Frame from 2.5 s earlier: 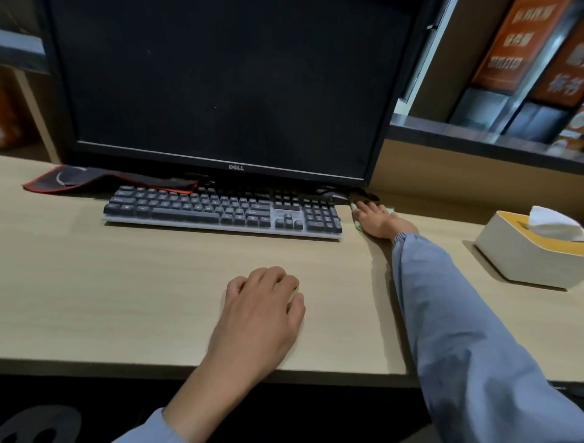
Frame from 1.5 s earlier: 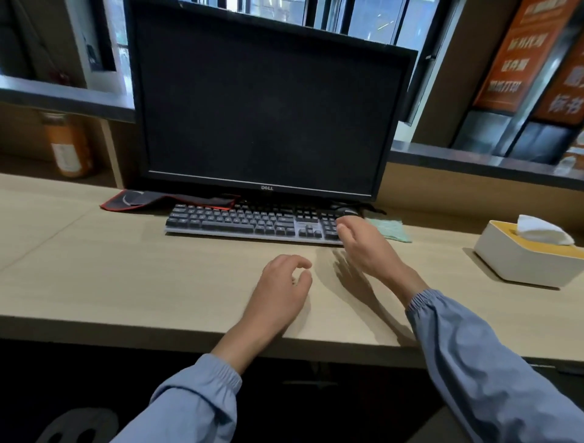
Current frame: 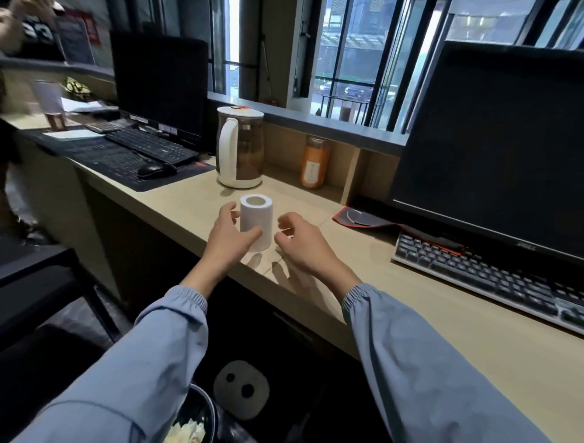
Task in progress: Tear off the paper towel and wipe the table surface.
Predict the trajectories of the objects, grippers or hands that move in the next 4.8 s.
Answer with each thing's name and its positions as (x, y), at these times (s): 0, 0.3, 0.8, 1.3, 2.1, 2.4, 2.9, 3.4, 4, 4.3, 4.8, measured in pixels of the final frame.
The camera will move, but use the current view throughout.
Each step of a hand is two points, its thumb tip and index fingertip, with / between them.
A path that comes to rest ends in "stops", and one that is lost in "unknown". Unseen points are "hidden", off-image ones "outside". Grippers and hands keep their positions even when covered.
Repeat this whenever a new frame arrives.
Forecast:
white paper towel roll: (256, 222) (263, 226) (293, 232) (308, 233) (297, 218) (305, 215) (305, 212) stops
white paper towel sheet: hidden hidden (321, 235) (344, 227) (350, 252) (326, 260) (330, 232) (329, 220) (319, 238) (307, 253) (282, 274)
left hand: (259, 228)/(236, 205) (270, 228)/(258, 211) (310, 224)/(300, 220) (324, 228)/(324, 224) (316, 221)/(293, 198) (318, 221)/(301, 196) (309, 231)/(285, 202) (303, 228)/(286, 205) (281, 226)/(286, 223) (284, 226)/(290, 224) (291, 234)/(297, 231)
right hand: (277, 232)/(279, 219) (285, 219)/(292, 199) (316, 205)/(311, 216) (384, 197)/(367, 214) (351, 235)/(351, 238) (327, 270)/(315, 261) (330, 241)/(324, 229) (327, 228)/(324, 220) (320, 250)/(317, 245) (305, 268)/(298, 258) (275, 304)/(272, 270)

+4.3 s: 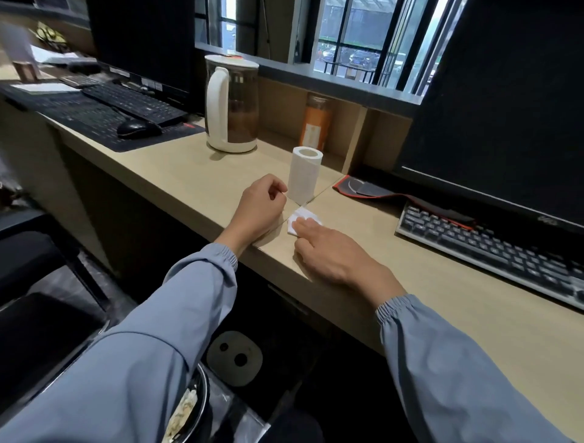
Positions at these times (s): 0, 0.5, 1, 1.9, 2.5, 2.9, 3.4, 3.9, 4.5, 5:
white paper towel sheet: (304, 222) (275, 245) (311, 261) (337, 193) (335, 222) (329, 272) (352, 269) (355, 212) (382, 212) (382, 212)
left hand: (279, 193)/(285, 190) (286, 201)/(294, 198) (296, 211)/(303, 208) (296, 219)/(304, 217) (303, 216)/(305, 218) (318, 219)/(313, 221) (330, 226)/(331, 229) (324, 227)/(328, 229) stops
right hand: (300, 238)/(293, 228) (266, 276)/(264, 240) (305, 289)/(303, 259) (333, 201)/(334, 197) (323, 243)/(325, 220) (308, 322)/(320, 267) (328, 297)/(344, 264) (335, 220)/(349, 208) (350, 209)/(383, 210) (355, 214)/(380, 211)

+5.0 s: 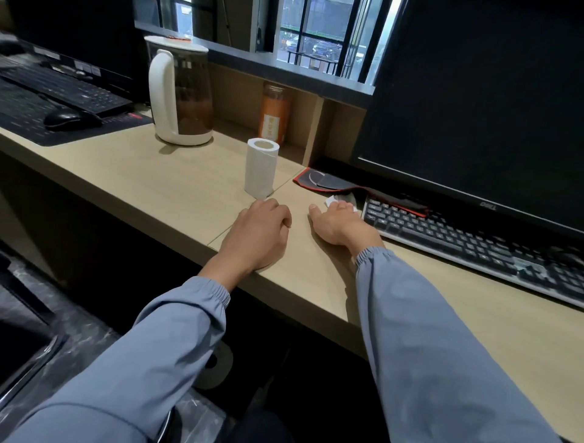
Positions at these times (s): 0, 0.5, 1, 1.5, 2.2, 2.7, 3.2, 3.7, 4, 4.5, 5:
white paper towel sheet: (340, 204) (335, 212) (328, 221) (320, 233) (340, 290) (354, 236) (352, 225) (345, 270) (343, 297) (391, 318) (370, 258)
left hand: (281, 222)/(288, 223) (280, 221)/(289, 224) (280, 222)/(287, 225) (280, 223)/(287, 224) (283, 226)/(288, 226) (283, 225)/(287, 224) (284, 225)/(288, 225) (284, 227)/(287, 227) (289, 227)/(288, 228) (352, 249)/(351, 246) (342, 250)/(344, 249)
right hand: (314, 207)/(339, 202) (338, 212)/(335, 216) (334, 200)/(331, 204) (323, 244)/(312, 242) (372, 324)/(323, 285) (372, 248)/(347, 238) (373, 232)/(343, 224) (347, 291)/(326, 274) (371, 333)/(326, 308) (429, 365)/(378, 333) (384, 274)/(361, 260)

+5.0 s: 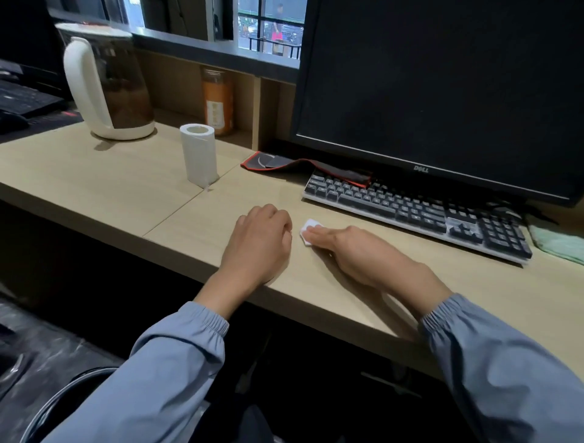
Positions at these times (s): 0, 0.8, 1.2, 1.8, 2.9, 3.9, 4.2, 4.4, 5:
white paper towel sheet: (310, 231) (302, 247) (301, 259) (332, 214) (336, 294) (361, 237) (354, 220) (367, 225) (396, 258)
left hand: (283, 226)/(287, 225) (281, 225)/(286, 221) (283, 226)/(287, 223) (282, 227)/(287, 225) (285, 230)/(288, 228) (330, 243)/(331, 239) stops
right hand: (323, 244)/(303, 234) (302, 273)/(291, 268) (316, 282)/(287, 264) (351, 219)/(328, 212) (373, 344)/(325, 306) (381, 250)/(355, 241) (375, 224)/(353, 220) (393, 230)/(362, 220) (398, 272)/(386, 272)

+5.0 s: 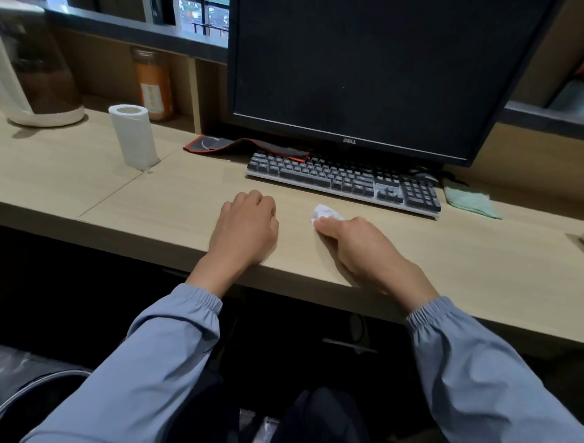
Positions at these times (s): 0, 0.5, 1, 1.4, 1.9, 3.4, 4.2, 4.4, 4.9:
white paper towel sheet: (325, 216) (321, 264) (343, 267) (340, 230) (337, 200) (388, 281) (395, 266) (385, 237) (379, 209)
left hand: (269, 213)/(271, 210) (268, 214)/(270, 211) (278, 214)/(282, 207) (303, 221)/(309, 218) (305, 223)/(310, 218) (308, 225)/(310, 222) (360, 235)/(357, 231) stops
right hand: (327, 227)/(319, 230) (350, 300)/(308, 272) (379, 307)/(336, 279) (355, 250)/(332, 236) (356, 202)/(335, 195) (437, 330)/(374, 291) (410, 284)/(382, 266) (402, 248)/(378, 231) (402, 213)/(377, 200)

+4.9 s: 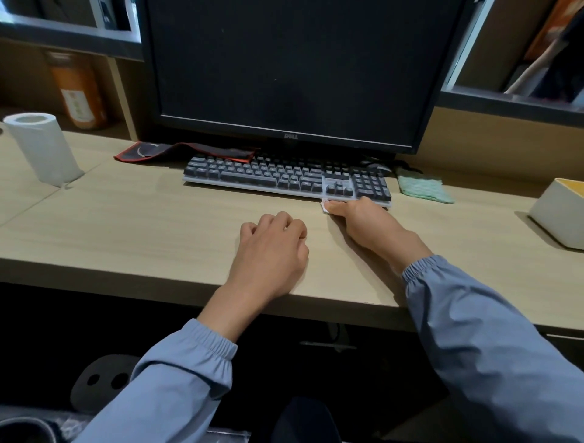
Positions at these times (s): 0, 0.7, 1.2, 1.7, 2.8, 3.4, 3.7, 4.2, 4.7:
white paper towel sheet: (327, 206) (359, 224) (363, 284) (389, 284) (386, 212) (406, 267) (416, 291) (421, 267) (396, 199)
left hand: (300, 236)/(302, 231) (302, 237)/(302, 231) (302, 236)/(302, 232) (307, 236)/(306, 231) (347, 238)/(345, 235) (347, 241)/(343, 237) (348, 241)/(344, 236) (387, 237)/(381, 232) (387, 239)/(383, 237)
right hand: (350, 207)/(324, 196) (365, 234)/(349, 228) (411, 333)/(350, 296) (438, 331)/(380, 293) (415, 216)/(383, 207) (427, 298)/(390, 271) (468, 345)/(399, 296) (438, 288)/(403, 262) (407, 203)/(394, 206)

